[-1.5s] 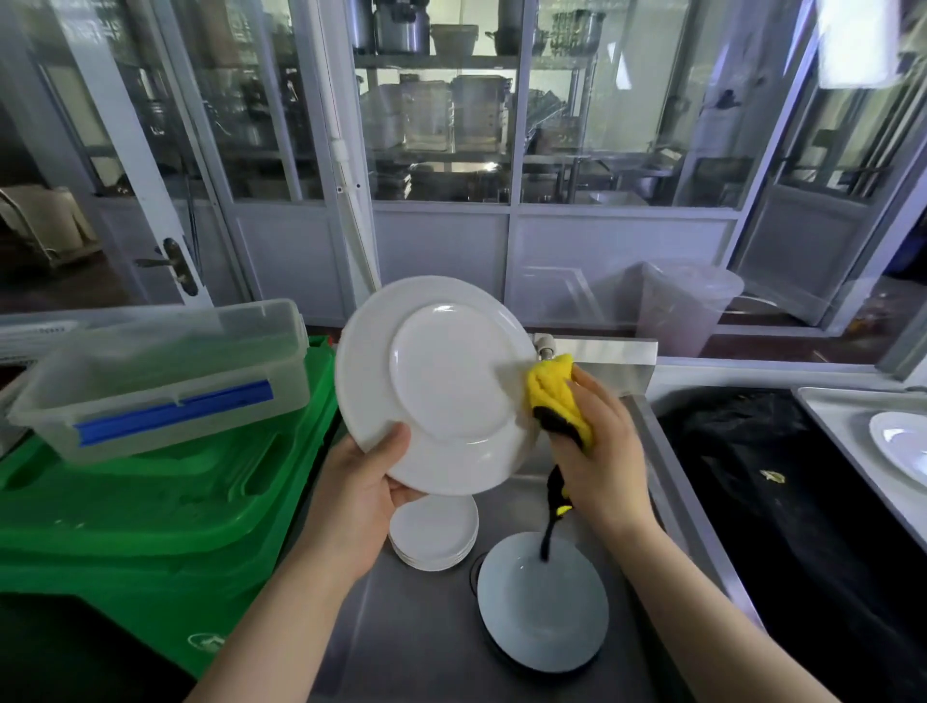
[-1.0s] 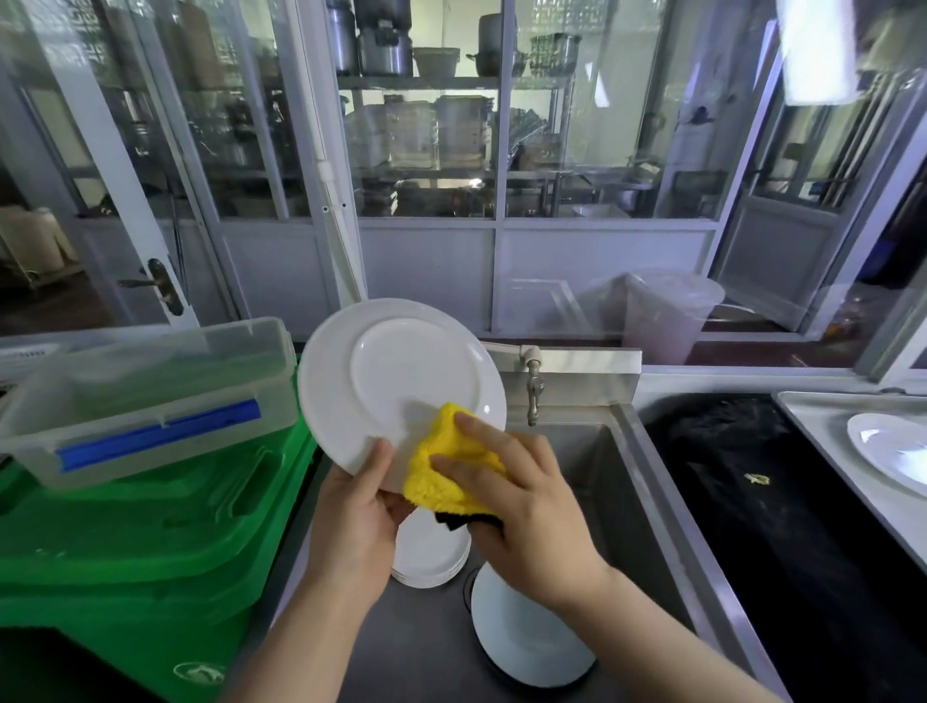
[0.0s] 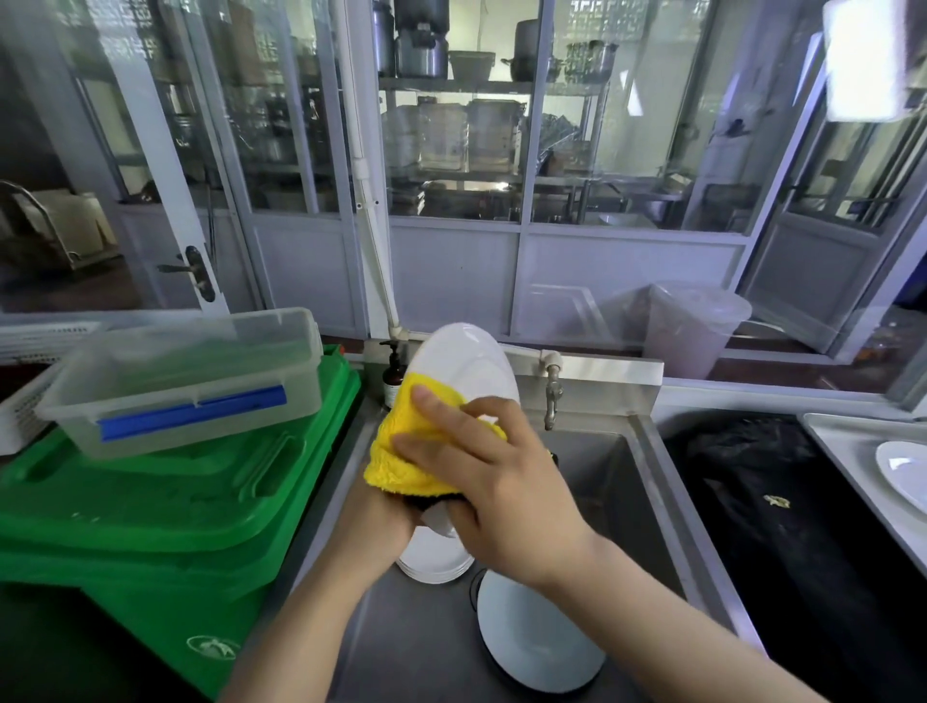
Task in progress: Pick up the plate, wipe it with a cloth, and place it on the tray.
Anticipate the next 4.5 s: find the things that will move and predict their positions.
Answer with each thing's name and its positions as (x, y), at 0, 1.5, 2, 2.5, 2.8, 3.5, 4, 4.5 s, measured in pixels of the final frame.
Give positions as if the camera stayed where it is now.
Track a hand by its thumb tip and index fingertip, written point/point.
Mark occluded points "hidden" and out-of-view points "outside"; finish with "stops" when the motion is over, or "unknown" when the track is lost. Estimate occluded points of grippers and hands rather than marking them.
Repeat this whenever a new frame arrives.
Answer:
white plate: (461, 391) (437, 418) (456, 425) (459, 457) (450, 417) (434, 418) (485, 501) (583, 557)
yellow and black cloth: (416, 442) (520, 391) (552, 489) (585, 476) (610, 396) (462, 493) (640, 531) outside
left hand: (438, 467)/(444, 461) (419, 462)/(429, 437) (393, 461)/(417, 429) (378, 441)/(409, 437) (394, 431)/(413, 402) (420, 447)/(442, 433) (467, 511)/(457, 485) (567, 557)/(563, 543)
right hand: (455, 473)/(405, 438) (532, 418)/(517, 362) (536, 422)/(520, 414) (550, 407)/(532, 403) (598, 383)/(605, 367) (508, 517)/(462, 477) (652, 573)/(639, 524) outside/(717, 689)

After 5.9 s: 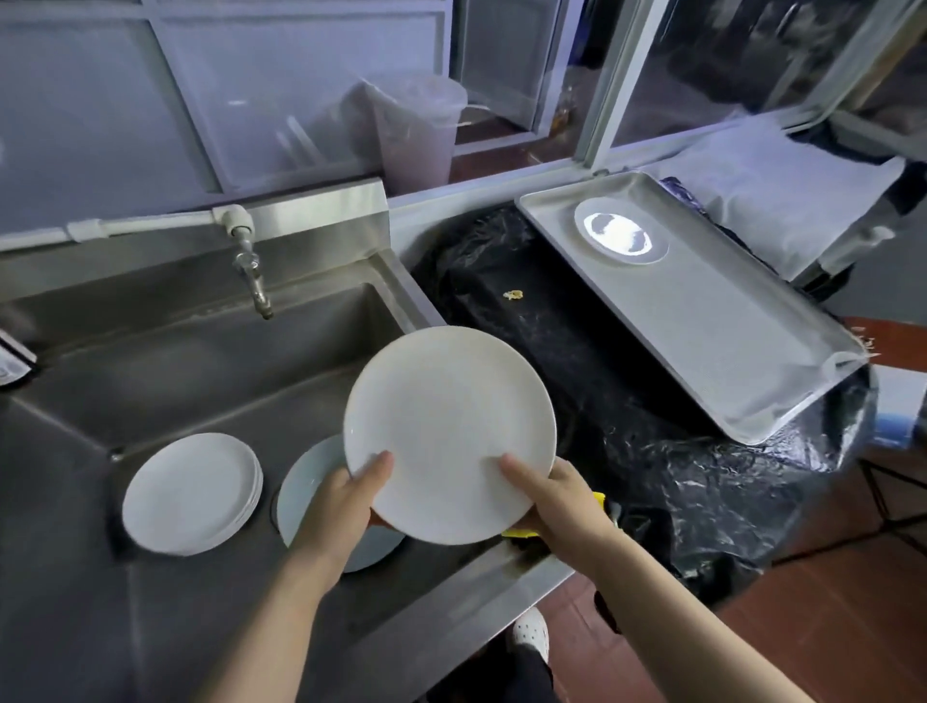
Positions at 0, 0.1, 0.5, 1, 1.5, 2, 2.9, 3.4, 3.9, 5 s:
white plate: (449, 433) (460, 428) (567, 369) (628, 283) (628, 235) (621, 228) stops
left hand: (391, 448)/(408, 448) (411, 434)/(427, 440) (549, 329)/(539, 362) (582, 239)/(590, 257) (553, 233)/(560, 236) (504, 229)/(519, 226) (515, 253)/(526, 249) (513, 276)/(524, 271) (409, 403)/(423, 391) outside
right hand: (498, 456)/(492, 452) (530, 432)/(523, 435) (643, 340)/(637, 363) (705, 282)/(697, 300) (668, 258)/(657, 256) (652, 239)/(650, 244) (640, 267)/(637, 273) (623, 268)/(617, 285) (543, 356)/(528, 381) (271, 551)/(272, 554)

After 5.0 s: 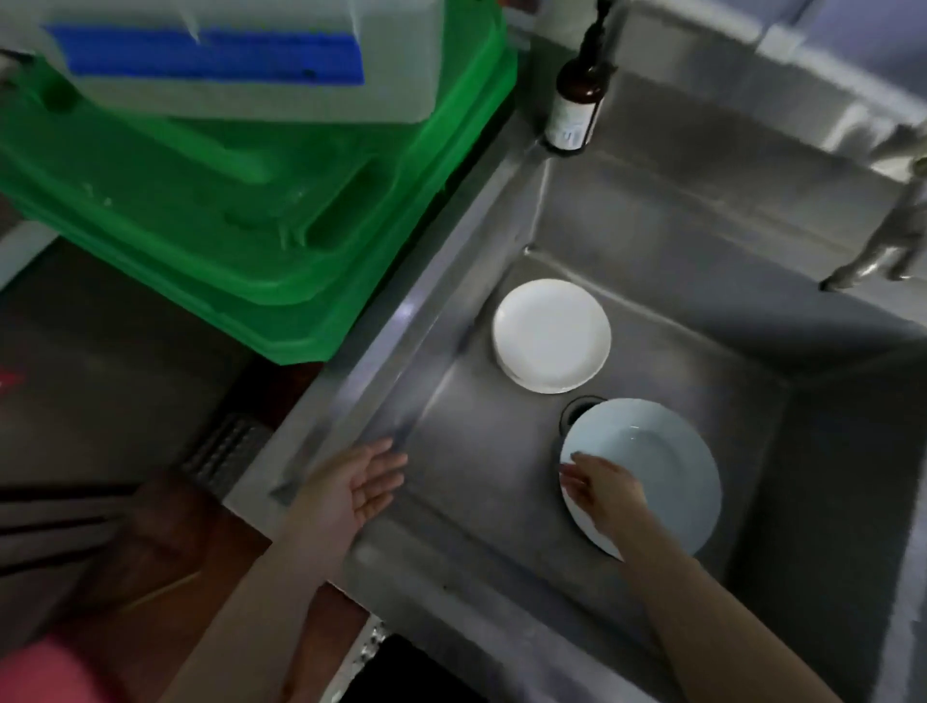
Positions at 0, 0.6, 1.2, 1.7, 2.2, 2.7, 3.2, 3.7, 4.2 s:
white plate: (552, 335) (552, 330) (556, 340) (548, 374) (518, 364) (490, 470) (573, 549) (797, 669) (770, 683)
left hand: (368, 446)/(393, 443) (390, 427)/(409, 417) (406, 426)/(425, 416) (397, 419)/(420, 409) (401, 395)/(386, 355) (365, 418)/(373, 393) (433, 484)/(465, 481) (711, 701)/(682, 696) outside
right hand: (570, 461)/(568, 465) (551, 367)/(559, 383) (557, 381)/(566, 388) (566, 416)/(567, 412) (592, 402)/(590, 423) (633, 548)/(612, 501) (721, 669)/(718, 623) outside outside

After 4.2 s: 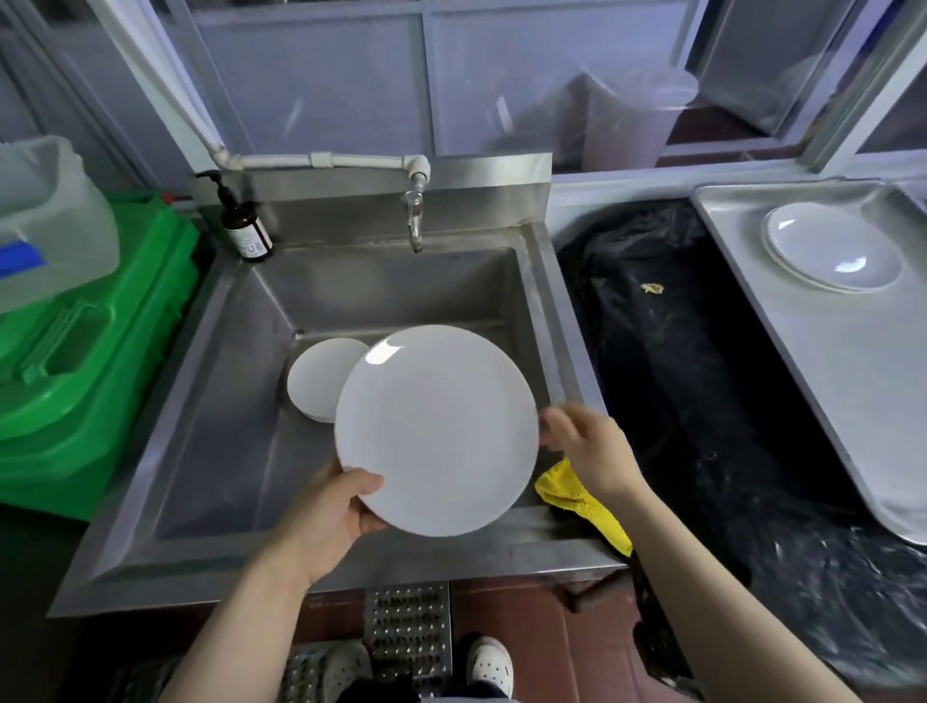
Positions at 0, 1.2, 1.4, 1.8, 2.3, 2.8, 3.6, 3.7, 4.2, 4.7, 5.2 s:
yellow and black cloth: (582, 504) (414, 231) (275, 279) (381, 157) (288, 202) (183, 173) (241, 112) (163, 111) (17, 225) (195, 250) (286, 179)
white plate: (436, 429) (348, 260) (280, 166) (296, 199) (284, 177) (269, 169) (246, 237) (239, 240) (127, 190) (118, 163) (201, 185)
left hand: (380, 480)/(390, 446) (294, 339)/(304, 282) (246, 241)/(250, 205) (224, 245)/(241, 210) (182, 213)/(247, 197) (153, 182)/(243, 182) (209, 283)/(245, 234) (212, 276)/(237, 231) (47, 285)/(171, 236) (46, 221)/(111, 192) (154, 278)/(169, 196)
right hand: (547, 415)/(536, 429) (437, 281)/(415, 245) (348, 329)/(281, 281) (437, 221)/(385, 167) (339, 251)/(295, 223) (207, 221)/(218, 199) (298, 159)/(256, 49) (241, 183)/(187, 85) (109, 292)/(74, 263) (287, 280)/(196, 270) (313, 180)/(274, 102)

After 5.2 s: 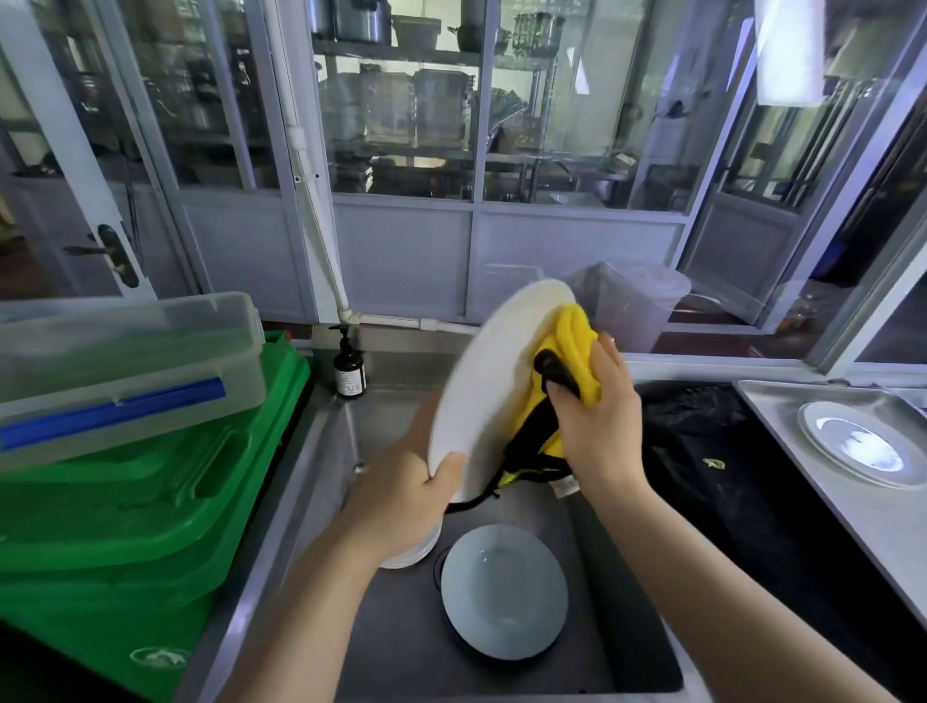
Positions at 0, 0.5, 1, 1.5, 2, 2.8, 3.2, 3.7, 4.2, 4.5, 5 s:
yellow and black cloth: (558, 391) (591, 438) (574, 432) (451, 410) (552, 386) (448, 350) (515, 350) (499, 336) (477, 357) (563, 407) (562, 451)
white plate: (497, 388) (510, 415) (460, 400) (414, 335) (450, 355) (474, 420) (443, 386) (449, 390) (445, 407) (425, 414) (444, 408)
left hand: (457, 451)/(460, 390) (428, 463)/(477, 406) (385, 411)/(407, 388) (405, 378)/(411, 353) (429, 416)/(441, 396) (455, 441)/(470, 442) (417, 422)/(426, 392) (423, 430)/(433, 399) (425, 447)/(436, 420) (390, 447)/(396, 410) (383, 444)/(396, 406)
right hand: (553, 386)/(546, 339) (569, 383)/(544, 386) (564, 375)/(551, 362) (472, 459)/(438, 396) (550, 360)/(547, 316) (441, 385)/(418, 347) (522, 384)/(498, 355) (509, 370)/(484, 336) (484, 382)/(461, 345) (569, 370)/(564, 345) (527, 399)/(528, 381)

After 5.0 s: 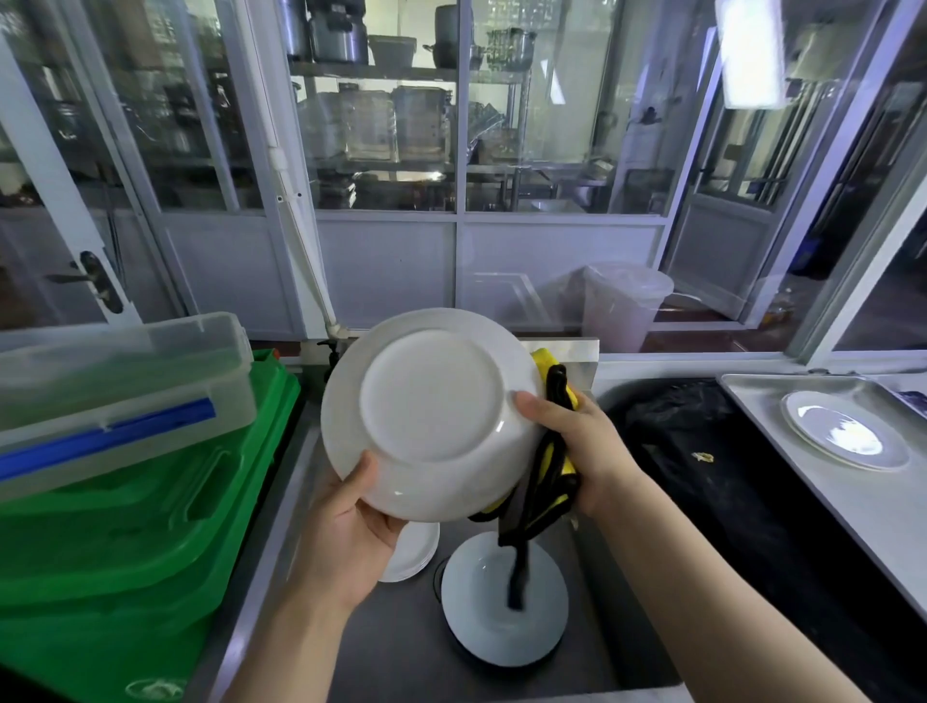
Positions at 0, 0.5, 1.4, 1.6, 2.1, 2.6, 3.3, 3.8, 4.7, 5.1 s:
yellow and black cloth: (547, 449) (565, 420) (481, 386) (444, 413) (560, 467) (685, 562) (767, 688) (767, 688) (705, 664) (686, 580)
white plate: (432, 415) (435, 448) (412, 366) (433, 365) (487, 419) (580, 538) (607, 575) (582, 543) (591, 570) (589, 574)
left hand: (373, 453)/(385, 416) (335, 373)/(377, 395) (359, 368)/(368, 352) (382, 381)/(400, 367) (437, 430)/(445, 411) (527, 523)/(549, 508) (563, 558)/(575, 546) (509, 500)/(511, 509) (546, 594)/(555, 555) (547, 597)/(559, 562)
right hand: (512, 401)/(512, 384) (518, 400)/(504, 367) (521, 429)/(475, 369) (463, 433)/(420, 420) (567, 489)/(542, 469) (712, 619)/(680, 557) (656, 655)/(655, 574) (647, 564)/(629, 556) outside/(701, 642) (693, 632)/(696, 559)

